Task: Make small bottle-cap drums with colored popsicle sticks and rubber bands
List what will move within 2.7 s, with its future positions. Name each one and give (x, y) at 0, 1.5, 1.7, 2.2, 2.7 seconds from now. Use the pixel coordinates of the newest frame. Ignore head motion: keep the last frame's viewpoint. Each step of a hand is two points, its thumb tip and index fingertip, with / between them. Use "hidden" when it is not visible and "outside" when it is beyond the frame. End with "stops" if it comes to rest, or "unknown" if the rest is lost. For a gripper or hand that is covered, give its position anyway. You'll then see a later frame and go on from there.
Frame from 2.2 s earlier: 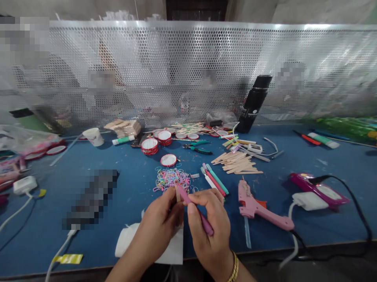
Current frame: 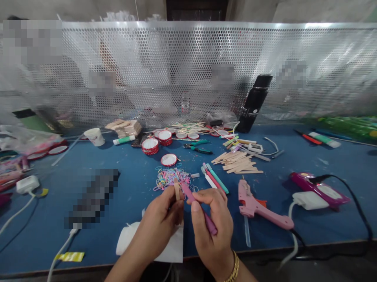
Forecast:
pink marker pen: (199, 208) (196, 209) (197, 209) (207, 204) (210, 192)
right hand: (198, 203)/(193, 201) (196, 204)/(190, 203) (197, 205)/(191, 203) (205, 200)/(197, 191) (215, 186)/(201, 188)

